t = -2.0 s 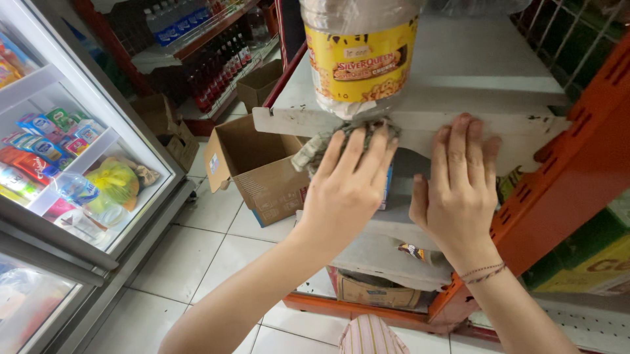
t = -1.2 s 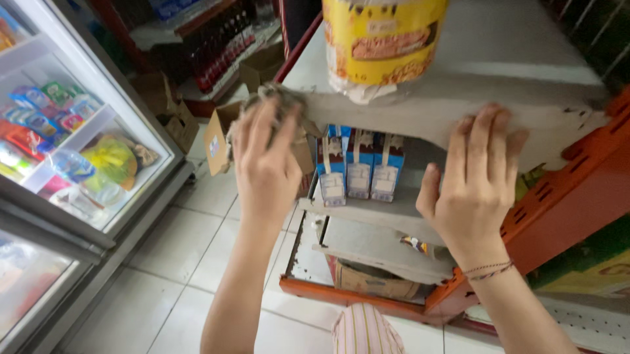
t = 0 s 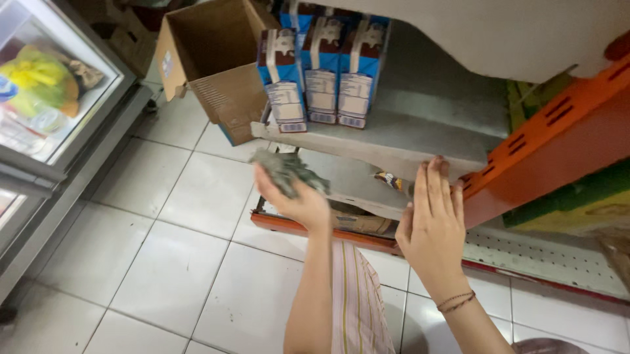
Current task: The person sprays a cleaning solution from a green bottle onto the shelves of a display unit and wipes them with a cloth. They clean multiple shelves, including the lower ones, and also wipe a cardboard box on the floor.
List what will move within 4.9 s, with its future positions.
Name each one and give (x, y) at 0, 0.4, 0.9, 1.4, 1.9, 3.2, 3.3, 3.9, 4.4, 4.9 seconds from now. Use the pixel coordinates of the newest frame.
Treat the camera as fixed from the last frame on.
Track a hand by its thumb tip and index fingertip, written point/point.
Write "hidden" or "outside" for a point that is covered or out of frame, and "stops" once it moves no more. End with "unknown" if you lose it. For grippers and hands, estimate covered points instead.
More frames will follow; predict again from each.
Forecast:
green checked cloth: (288, 171) (313, 155) (399, 177) (384, 207) (320, 199) (382, 249) (407, 268) hidden hidden hidden
left hand: (292, 173)/(263, 160) (326, 170)/(329, 150) (419, 197)/(445, 187) (409, 241)/(419, 229) (333, 219)/(344, 208) (378, 251)/(370, 224) (408, 271)/(398, 239) unknown
right hand: (412, 206)/(424, 167) (409, 206)/(423, 164) (480, 225)/(481, 202) (460, 249)/(459, 233) (407, 250)/(404, 237) (408, 250)/(398, 239) (433, 256)/(401, 251) unknown

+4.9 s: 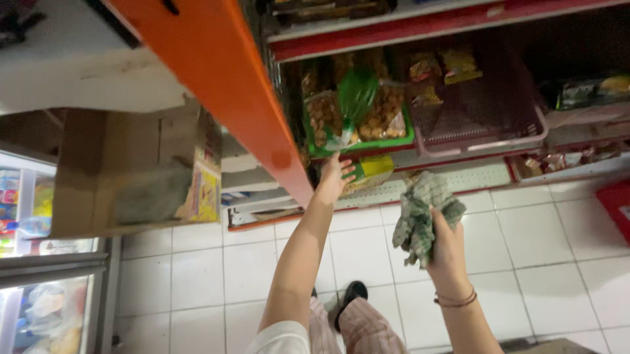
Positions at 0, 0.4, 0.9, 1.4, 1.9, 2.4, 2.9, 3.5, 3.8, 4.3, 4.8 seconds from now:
green checked cloth: (423, 216) (426, 216) (428, 212) (415, 206) (274, 206) (87, 192) outside outside hidden hidden hidden
green spray bottle: (355, 100) (358, 99) (354, 87) (332, 153) outside hidden hidden outside outside outside hidden
left hand: (339, 154)/(340, 155) (338, 142)/(342, 147) (340, 126)/(338, 129) (313, 187)/(307, 190) (108, 331)/(96, 317) outside outside outside (16, 333)/(10, 331) outside unknown
right hand: (433, 208)/(427, 199) (434, 206)/(427, 198) (433, 202)/(424, 197) (423, 195)/(412, 185) (269, 206)/(288, 174) (87, 211)/(93, 157) outside (156, 255)/(151, 221) (153, 309)/(132, 256) (193, 307)/(168, 238) (14, 304)/outside

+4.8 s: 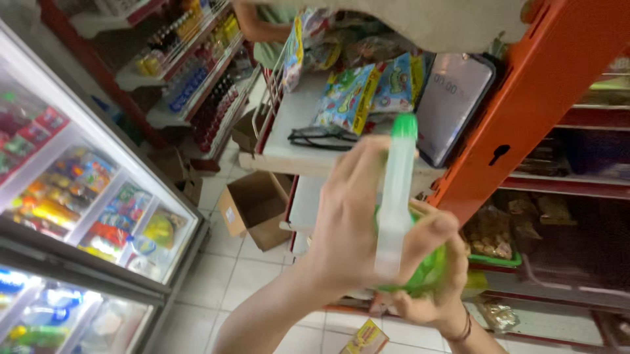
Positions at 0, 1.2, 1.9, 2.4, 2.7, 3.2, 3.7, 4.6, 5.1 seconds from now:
green spray bottle: (413, 251) (295, 159) (320, 258) (383, 279) (366, 274) (301, 259) (295, 269) (379, 222) (390, 219)
left hand: (456, 229)/(407, 161) (293, 58)/(275, 56) (328, 210)/(314, 195) (412, 240)/(395, 222) (388, 236)/(377, 214) (302, 218)/(295, 204) (258, 287)/(266, 281) (369, 264)/(376, 263) (386, 279)/(391, 272)
right hand: (381, 292)/(430, 212) (273, 190)/(312, 116) (314, 288)/(340, 237) (364, 302)/(409, 267) (351, 299)/(390, 260) (296, 289)/(319, 239) (309, 311)/(305, 267) (360, 310)/(378, 292) (382, 327)/(397, 313)

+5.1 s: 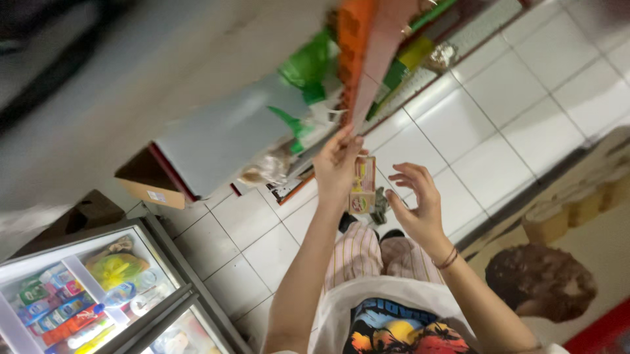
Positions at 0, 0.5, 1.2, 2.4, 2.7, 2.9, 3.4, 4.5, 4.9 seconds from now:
green checked cloth: (380, 206) (380, 206) (380, 206) (449, 192) (475, 191) (489, 191) (570, 191) (455, 245) (278, 255)
plain olive cloth: hidden hidden (382, 168) (421, 167) (444, 166) (464, 160) (570, 162) (427, 218) (339, 258)
shallow cardboard box with yellow label: (362, 185) (362, 185) (360, 175) (389, 188) (409, 190) (415, 187) (426, 177) (355, 213) (355, 213)
left hand: (356, 141)/(353, 127) (389, 235)/(387, 224) (380, 184)/(384, 174) (380, 178)/(392, 169) (398, 184)/(410, 174) (393, 179)/(406, 167) (374, 172)/(379, 163) (404, 232)/(411, 217) (350, 284)/(328, 256)
right hand: (389, 192)/(394, 169) (451, 202)/(456, 189) (392, 215)/(397, 200) (417, 191)/(432, 180) (448, 185)/(457, 179) (463, 181)/(472, 175) (564, 182)/(574, 183) (453, 227)/(453, 209) (379, 239)/(374, 218)

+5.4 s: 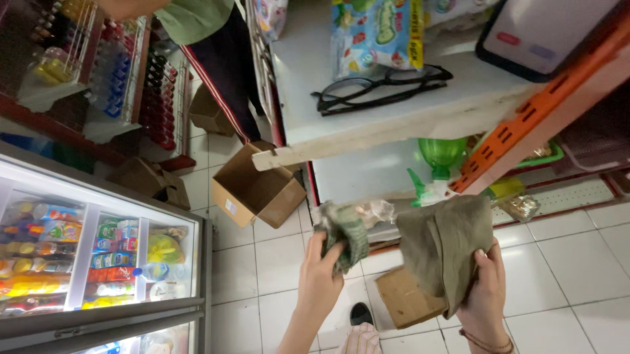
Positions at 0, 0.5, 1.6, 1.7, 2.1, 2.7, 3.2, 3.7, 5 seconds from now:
green checked cloth: (343, 232) (328, 189) (360, 187) stops
plain olive cloth: (445, 246) (441, 250) (390, 229) (372, 219) (331, 163) (335, 160) (461, 134) (365, 156) (347, 155)
left hand: (338, 268)/(342, 244) (343, 218)/(331, 202) (418, 255)/(366, 215) (382, 235)/(338, 206) (360, 181)/(341, 155) (341, 171)/(361, 153) (463, 148)/(510, 127) (386, 163)/(405, 141) (379, 164)/(389, 142)
right hand: (478, 254)/(472, 230) (477, 256)/(470, 233) (405, 271)/(407, 224) (417, 268)/(420, 216) (448, 218)/(453, 176) (444, 195)/(452, 158) (510, 183)/(527, 150) (508, 183)/(520, 155) (468, 193)/(478, 160)

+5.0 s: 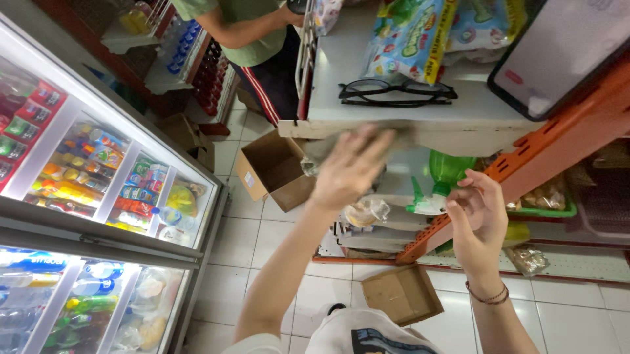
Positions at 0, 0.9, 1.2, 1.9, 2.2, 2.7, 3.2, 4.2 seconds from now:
plain olive cloth: (356, 144) outside outside outside outside outside outside outside
left hand: (382, 160)/(393, 141) outside outside outside outside outside outside outside
right hand: (450, 203)/(465, 176) outside outside outside outside outside outside outside

